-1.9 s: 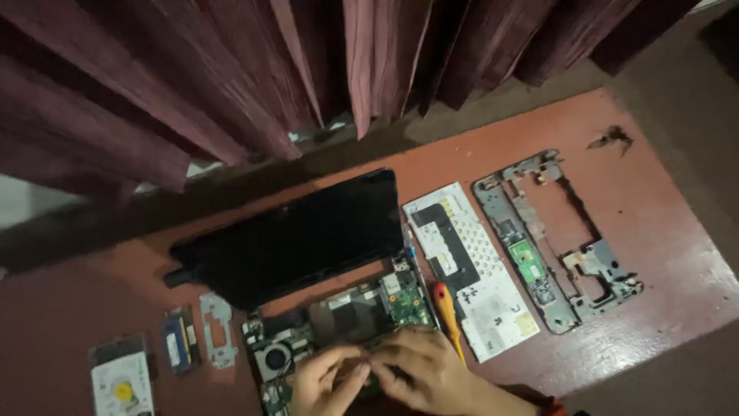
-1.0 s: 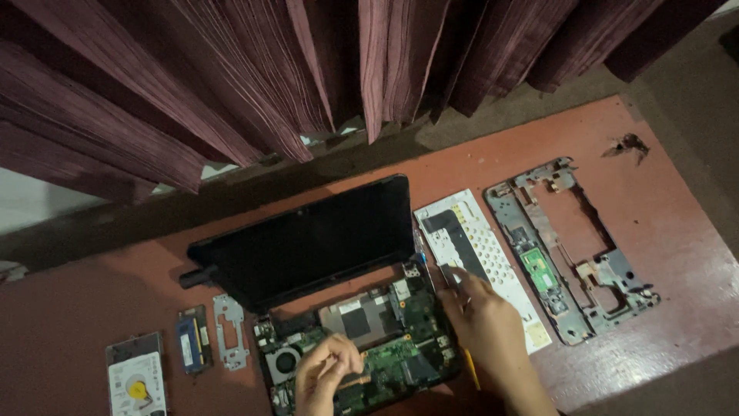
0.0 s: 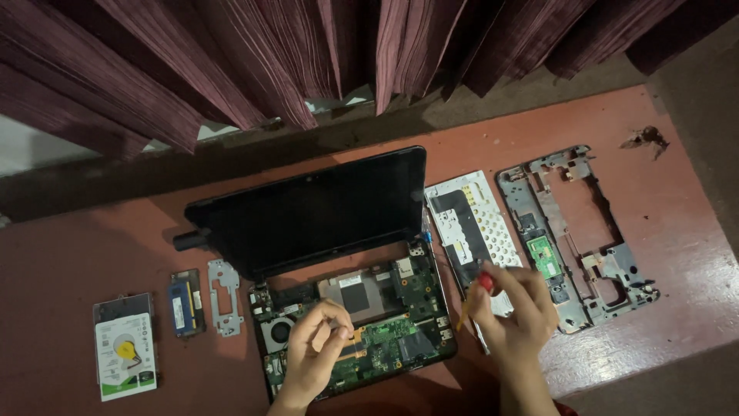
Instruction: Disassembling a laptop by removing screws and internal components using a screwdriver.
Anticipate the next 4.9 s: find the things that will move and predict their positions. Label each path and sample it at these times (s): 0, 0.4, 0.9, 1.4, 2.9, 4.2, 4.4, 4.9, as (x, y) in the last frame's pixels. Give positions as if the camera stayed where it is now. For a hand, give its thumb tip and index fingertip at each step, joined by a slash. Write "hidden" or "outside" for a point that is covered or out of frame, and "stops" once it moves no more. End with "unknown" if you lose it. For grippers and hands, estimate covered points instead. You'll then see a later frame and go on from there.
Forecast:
yellow screwdriver with red cap: (473, 298) (464, 314) (493, 330) (421, 342) (412, 342) (415, 297) (392, 308) (388, 309)
small black screw: hidden hidden hidden (367, 324) (372, 323) (393, 303) (374, 322) (373, 318)
left hand: (347, 327)/(348, 332) (348, 327)/(349, 331) (357, 328)/(360, 325) (362, 323)/(365, 313) (367, 330)/(373, 319) (376, 328)/(372, 302) (376, 327)/(374, 304) (371, 328)/(370, 314)
right hand: (477, 282)/(487, 271) (471, 318)/(477, 303) (498, 292)/(530, 306) (445, 326)/(490, 313) (441, 329)/(483, 309) (463, 280)/(494, 251) (441, 292)/(472, 260) (438, 292)/(471, 259)

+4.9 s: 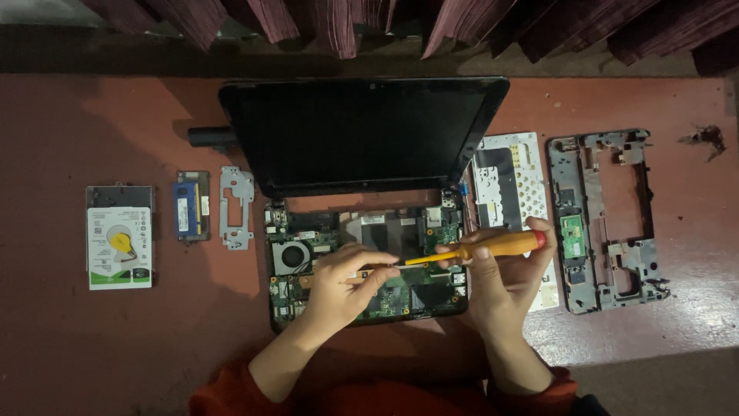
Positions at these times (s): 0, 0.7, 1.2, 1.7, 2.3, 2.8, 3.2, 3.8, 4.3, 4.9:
yellow screwdriver with red cap: (483, 248) (481, 259) (555, 242) (512, 212) (489, 204) (496, 212) (509, 212) (484, 206) (498, 199) hidden
left hand: (394, 273)/(395, 259) (385, 267)/(393, 254) (412, 293)/(405, 248) (419, 302)/(418, 265) (415, 295)/(418, 265) (442, 271)/(441, 236) (511, 226)/(516, 204) (490, 224)/(510, 177) (480, 206)/(500, 194) (474, 211)/(499, 178)
right hand: (480, 249)/(525, 222) (475, 261)/(524, 238) (546, 232)/(649, 240) (497, 209)/(538, 199) (521, 215)/(507, 181) (496, 193)/(531, 228) (492, 212)/(537, 224) (497, 217)/(500, 195) (478, 200)/(526, 195) (491, 219)/(480, 200)

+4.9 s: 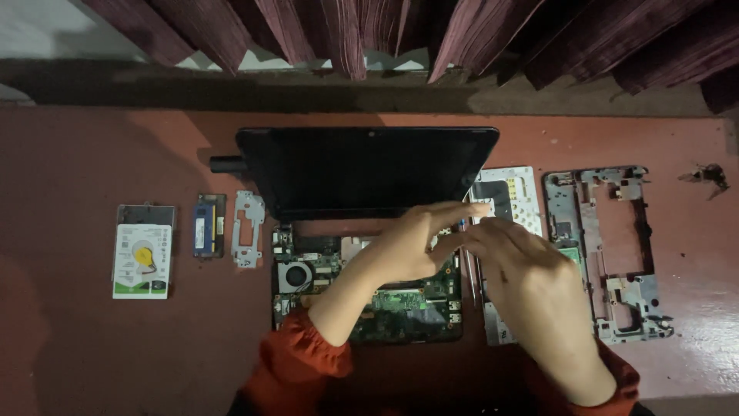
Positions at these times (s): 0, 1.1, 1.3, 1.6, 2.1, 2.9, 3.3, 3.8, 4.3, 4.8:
yellow screwdriver with red cap: hidden (481, 230) (554, 241) (470, 290) (389, 301) (390, 290) (390, 290) (382, 293) stops
left hand: (466, 238)/(490, 208) (439, 261)/(439, 238) (441, 265)/(441, 236) (461, 325)/(459, 263) (393, 275)/(408, 278) (396, 260)/(409, 284) (394, 261)/(410, 281) (403, 281)/(396, 288) (403, 282)/(401, 282) (399, 277)/(399, 279)
right hand: (479, 247)/(468, 228) (469, 234)/(494, 226) (540, 233)/(600, 214) (459, 281)/(469, 254) (529, 308)/(520, 299) (524, 325)/(520, 309) (531, 325)/(526, 312) (548, 314)/(539, 306) (546, 311)/(534, 302) (566, 312)/(559, 288)

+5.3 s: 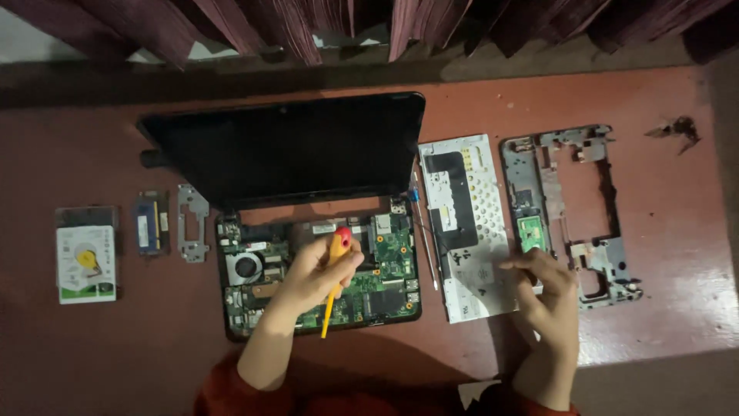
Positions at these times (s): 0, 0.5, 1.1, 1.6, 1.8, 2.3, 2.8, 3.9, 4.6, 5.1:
yellow screwdriver with red cap: (335, 275) (336, 275) (338, 273) (337, 273) (335, 274) (337, 277) (325, 283) (343, 313) (346, 298) (392, 268)
left hand: (357, 261)/(359, 263) (362, 258)/(360, 262) (362, 257)/(362, 264) (363, 252)/(362, 253) (358, 257)/(359, 262) (360, 271)/(357, 265) (318, 239)/(359, 264) (361, 280)/(372, 285) (356, 265)/(368, 267) (334, 243)/(342, 238)
right hand: (523, 278)/(502, 271) (509, 276)/(489, 270) (497, 277)/(481, 284) (492, 280)/(482, 282) (515, 278)/(494, 280) (503, 277)/(491, 254) (394, 283)/(369, 273) (382, 293)/(377, 270) (373, 280)/(374, 260) (411, 256)/(411, 242)

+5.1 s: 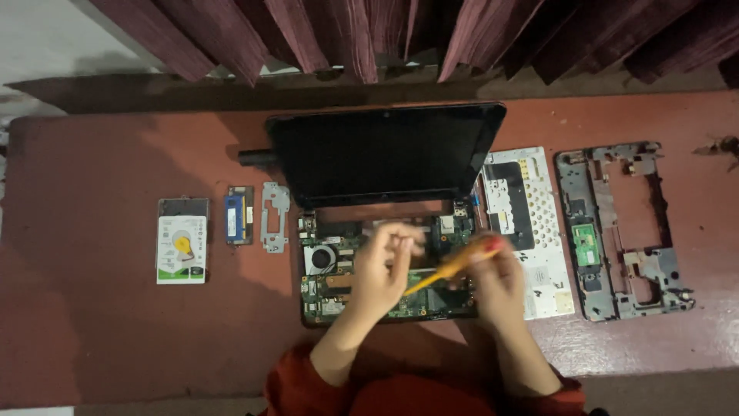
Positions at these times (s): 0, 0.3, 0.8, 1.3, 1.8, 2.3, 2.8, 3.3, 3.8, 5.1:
yellow screwdriver with red cap: (457, 263) (500, 246) (497, 259) (501, 258) (522, 210) (491, 192) (491, 190) (496, 188) hidden (409, 226)
left hand: (407, 238)/(414, 233) (411, 247)/(402, 248) (420, 263)/(401, 257) (433, 275)/(408, 232) (446, 264)/(429, 231) (441, 256)/(427, 234) (470, 226)/(461, 183) (481, 192)/(503, 176) (488, 199)/(494, 198) (413, 236)/(418, 218)
right hand: (477, 252)/(475, 240) (525, 243)/(526, 230) (523, 258)/(532, 247) (519, 260)/(529, 248) (524, 208)/(550, 195) (490, 196)/(507, 172) (481, 179)/(533, 205) (511, 194)/(501, 172) (516, 206)/(480, 170) (594, 294)/(585, 276)

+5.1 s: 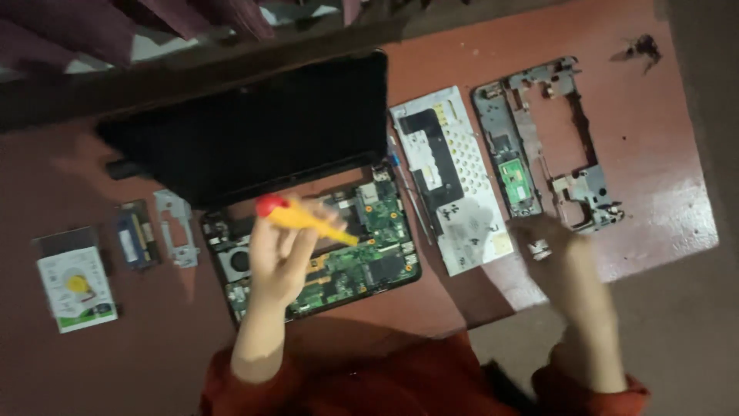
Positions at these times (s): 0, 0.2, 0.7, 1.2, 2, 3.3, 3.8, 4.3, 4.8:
yellow screwdriver with red cap: (303, 220) (309, 242) (303, 245) (266, 264) (204, 338) outside outside (245, 385) (225, 239)
left hand: (311, 229)/(309, 209) (319, 251)/(311, 228) (310, 250)/(307, 232) (272, 270)/(271, 251) (205, 345)/(189, 315) outside/(171, 414) outside (239, 382)/(222, 357) (241, 312)/(232, 288)
right hand: (521, 238)/(510, 222) (483, 244)/(477, 240) (482, 245)/(478, 248) (477, 247)/(473, 245) (341, 318)/(337, 315) (316, 348)/(317, 339) (288, 376)/(290, 294) outside/(247, 378) (245, 248)/(223, 226)

